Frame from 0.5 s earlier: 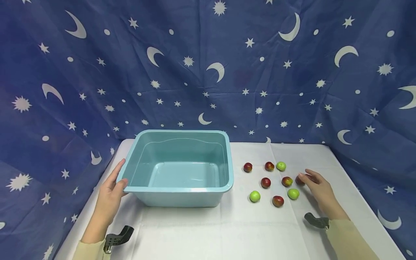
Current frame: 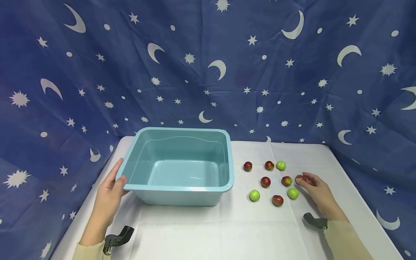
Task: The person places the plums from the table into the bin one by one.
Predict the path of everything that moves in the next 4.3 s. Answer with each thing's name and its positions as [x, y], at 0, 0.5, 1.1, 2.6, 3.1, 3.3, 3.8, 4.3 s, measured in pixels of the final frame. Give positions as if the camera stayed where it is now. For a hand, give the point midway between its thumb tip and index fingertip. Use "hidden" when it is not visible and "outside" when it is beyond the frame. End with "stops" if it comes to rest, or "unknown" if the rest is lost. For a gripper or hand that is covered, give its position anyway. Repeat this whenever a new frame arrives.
dark red plum: [300, 179] [301, 179] [301, 179] [276, 144] [248, 132] [238, 130] [210, 129] [191, 144]
right hand: [300, 175] [300, 177] [300, 177] [274, 144] [244, 133] [234, 131] [206, 129] [190, 146]

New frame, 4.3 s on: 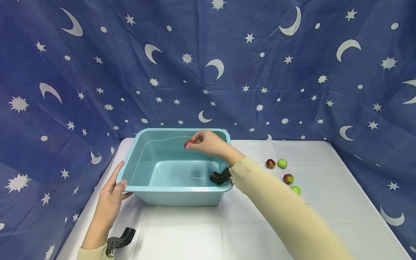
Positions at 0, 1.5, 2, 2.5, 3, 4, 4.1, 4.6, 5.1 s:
dark red plum: [188, 144] [209, 169] stops
green plum: [296, 191] [296, 191] [296, 191] [296, 191] [296, 191] [294, 191] [295, 191] [296, 190] [297, 178]
right hand: [189, 146] [197, 147] [240, 144] [272, 163] [293, 176] [293, 189] [294, 190] [295, 188] [295, 177]

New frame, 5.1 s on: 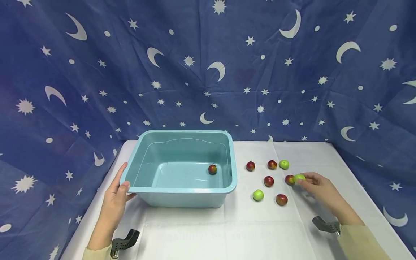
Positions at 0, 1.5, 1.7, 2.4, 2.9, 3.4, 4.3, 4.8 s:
green plum: [299, 179] [230, 134] [217, 137] [198, 145] [199, 154] [206, 172] stops
right hand: [297, 177] [227, 136] [215, 137] [194, 147] [198, 156] [196, 152] [244, 145] [261, 164]

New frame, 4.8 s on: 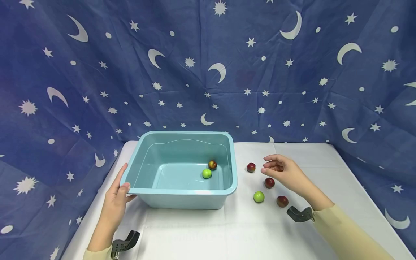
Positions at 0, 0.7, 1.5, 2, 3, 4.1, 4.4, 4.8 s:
red plum: [282, 201] [282, 201] [283, 200] [283, 200] [283, 191] [246, 151] [231, 146] [217, 135]
right hand: [262, 165] [278, 186] [279, 197] [278, 199] [279, 190] [244, 153] [229, 147] [215, 132]

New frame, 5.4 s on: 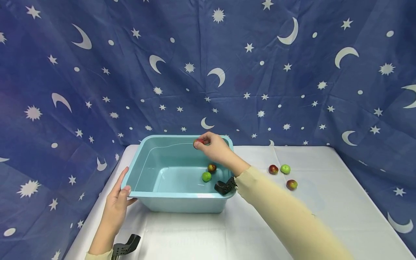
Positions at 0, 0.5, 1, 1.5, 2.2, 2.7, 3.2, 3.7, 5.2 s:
red plum: [198, 143] [197, 151] [199, 162] [198, 169] [198, 169] [198, 169] hidden hidden hidden
right hand: [196, 143] [195, 153] [197, 164] [197, 154] [227, 146] [258, 159] [280, 168] [291, 175] [290, 182]

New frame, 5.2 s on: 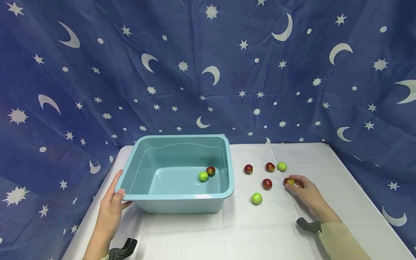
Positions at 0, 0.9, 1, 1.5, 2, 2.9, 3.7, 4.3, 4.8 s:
red and yellow plum: [289, 183] [292, 178] [292, 176] [284, 164] [267, 153] [220, 137] [198, 154] [198, 165] [200, 186]
right hand: [286, 180] [289, 176] [289, 174] [281, 162] [265, 152] [218, 138] [196, 155] [197, 166] [199, 159]

